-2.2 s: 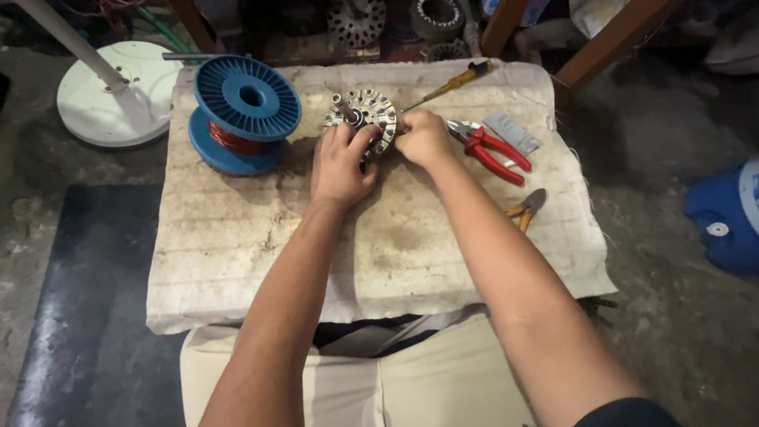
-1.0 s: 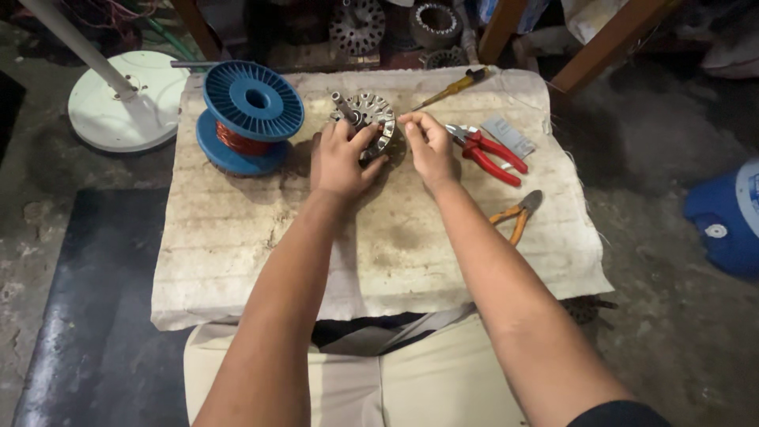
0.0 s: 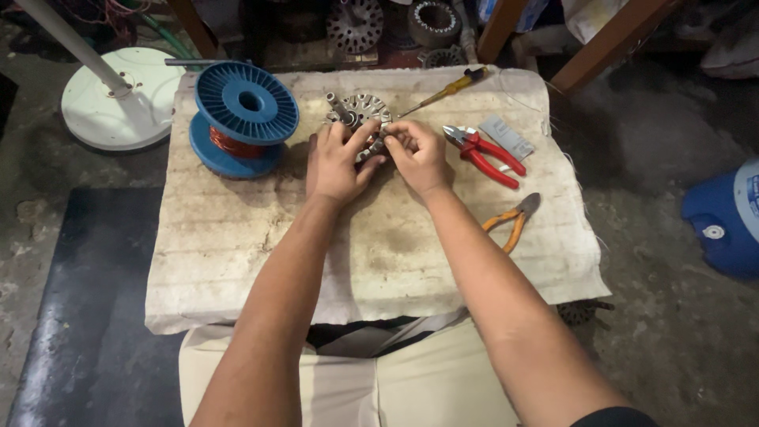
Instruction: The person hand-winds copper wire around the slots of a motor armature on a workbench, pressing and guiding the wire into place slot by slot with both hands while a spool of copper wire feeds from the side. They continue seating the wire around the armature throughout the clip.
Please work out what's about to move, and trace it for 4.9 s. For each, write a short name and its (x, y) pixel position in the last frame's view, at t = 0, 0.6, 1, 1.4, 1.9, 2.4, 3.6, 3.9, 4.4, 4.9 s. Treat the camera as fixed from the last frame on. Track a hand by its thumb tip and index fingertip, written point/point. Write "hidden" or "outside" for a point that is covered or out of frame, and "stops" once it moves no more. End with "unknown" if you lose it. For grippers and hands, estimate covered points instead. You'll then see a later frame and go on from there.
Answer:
thin copper wire strand: (383, 134) (389, 146) (397, 134) (391, 137) (393, 137) (392, 142) (385, 149) (387, 147) (387, 147) (390, 136)
right hand: (389, 139)/(390, 131) (396, 147)/(397, 142) (401, 141)/(402, 136) (394, 142)/(395, 135) (393, 141)/(401, 149) (393, 143)/(401, 154) (386, 152)/(392, 156) (388, 148)/(395, 156) (390, 146)/(395, 155) (387, 141)/(397, 127)

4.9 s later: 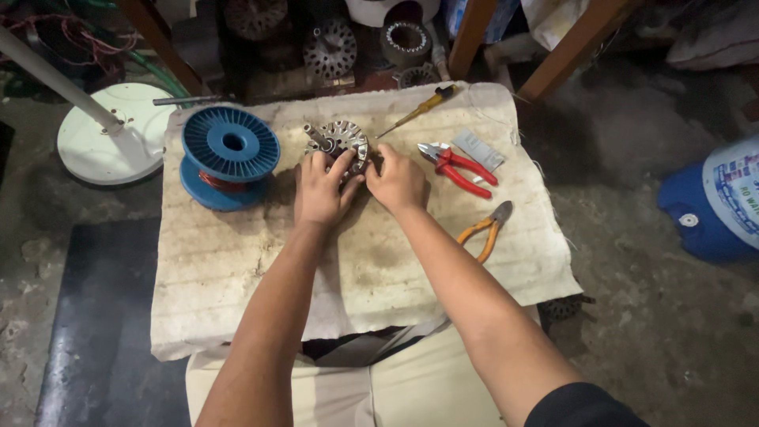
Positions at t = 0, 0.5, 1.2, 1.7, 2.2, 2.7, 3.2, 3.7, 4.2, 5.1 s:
right hand: (368, 165)/(376, 151) (367, 172)/(371, 162) (369, 166)/(372, 160) (371, 163)/(373, 158) (371, 162)/(375, 158) (374, 161)/(375, 156) (372, 160)/(376, 158) (371, 158)/(376, 158) (370, 156)/(376, 159) (378, 143)/(374, 135)

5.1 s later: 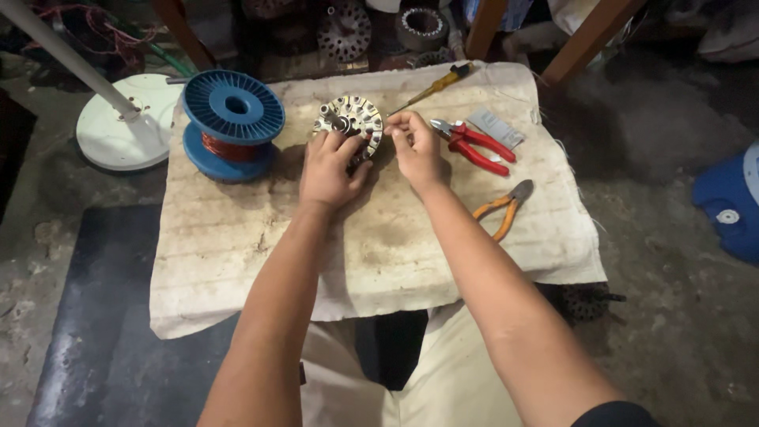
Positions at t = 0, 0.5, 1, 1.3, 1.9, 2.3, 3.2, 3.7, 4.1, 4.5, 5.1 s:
thin copper wire strand: (387, 129) (382, 132) (361, 136) (376, 139) (382, 138) (387, 128) (378, 136) (379, 138) (383, 142) (386, 128) (384, 126)
left hand: (368, 164)/(364, 137) (369, 167)/(369, 140) (366, 160)/(360, 126) (370, 158)/(363, 125) (377, 139)/(364, 112) (373, 151)/(362, 121) (368, 152)/(359, 126) (370, 149)/(360, 124) (376, 150)/(366, 125) (368, 153)/(357, 132) (373, 159)/(365, 132)
right hand: (391, 126)/(386, 117) (386, 129)/(387, 111) (367, 152)/(362, 135) (374, 133)/(375, 129) (381, 140)/(381, 132) (389, 133)/(391, 128) (377, 144)/(379, 138) (378, 138)/(387, 146) (381, 141)/(387, 145) (386, 128)/(397, 139) (390, 124)/(380, 124)

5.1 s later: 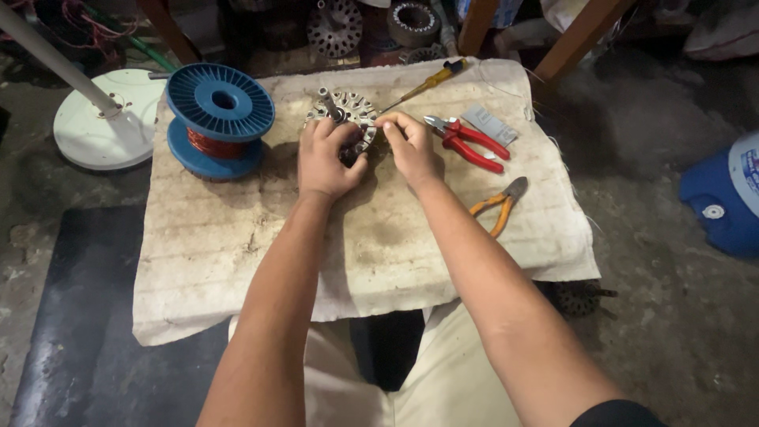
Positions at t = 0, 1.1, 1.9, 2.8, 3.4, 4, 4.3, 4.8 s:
thin copper wire strand: (376, 123) (375, 130) (370, 137) (375, 149) (377, 137) (379, 128) stops
left hand: (365, 156)/(357, 129) (369, 139)/(355, 114) (365, 146)/(349, 115) (369, 160)/(354, 130) (369, 154)/(354, 126) (367, 160)/(356, 131) stops
right hand: (382, 121)/(372, 121) (374, 130)/(377, 126) (376, 142)/(371, 136) (373, 151)/(379, 148) (379, 138)/(383, 138) (382, 127)/(385, 133) (384, 129)/(382, 133) (391, 129)/(382, 127)

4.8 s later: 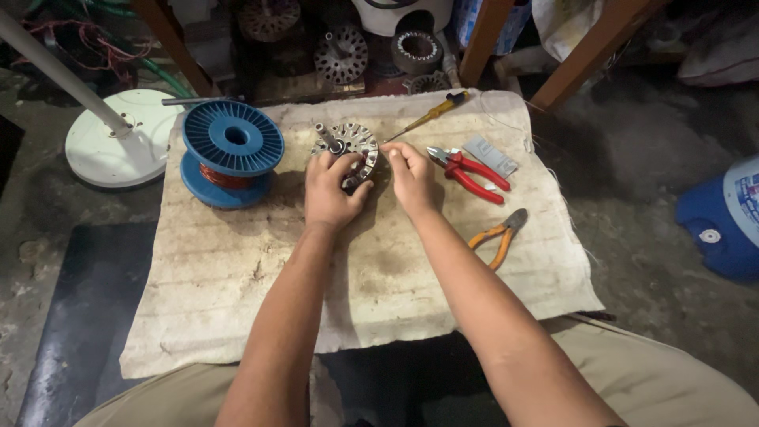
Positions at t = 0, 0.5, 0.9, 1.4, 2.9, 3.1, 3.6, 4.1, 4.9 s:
thin copper wire strand: (381, 148) (375, 150) (364, 163) (374, 168) (385, 141) (385, 147) (388, 149) (372, 147) (373, 156)
right hand: (393, 154)/(384, 151) (385, 155)/(375, 149) (369, 169)/(366, 158) (376, 164)/(377, 166) (386, 138)/(393, 152) (393, 144)/(386, 148) (396, 140)/(390, 144) (381, 150)/(370, 143) (376, 154)/(376, 150)

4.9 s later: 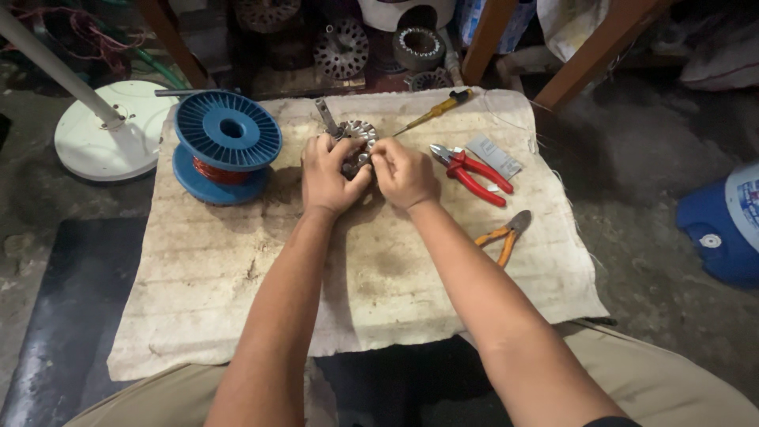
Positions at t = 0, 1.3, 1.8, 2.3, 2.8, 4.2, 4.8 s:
left hand: (368, 170)/(360, 143) (369, 169)/(363, 146) (368, 170)/(358, 146) (370, 165)/(362, 148) (370, 166)/(360, 150) (324, 148)/(333, 174) (371, 159)/(345, 190)
right hand: (376, 151)/(376, 148) (378, 155)/(381, 156) stops

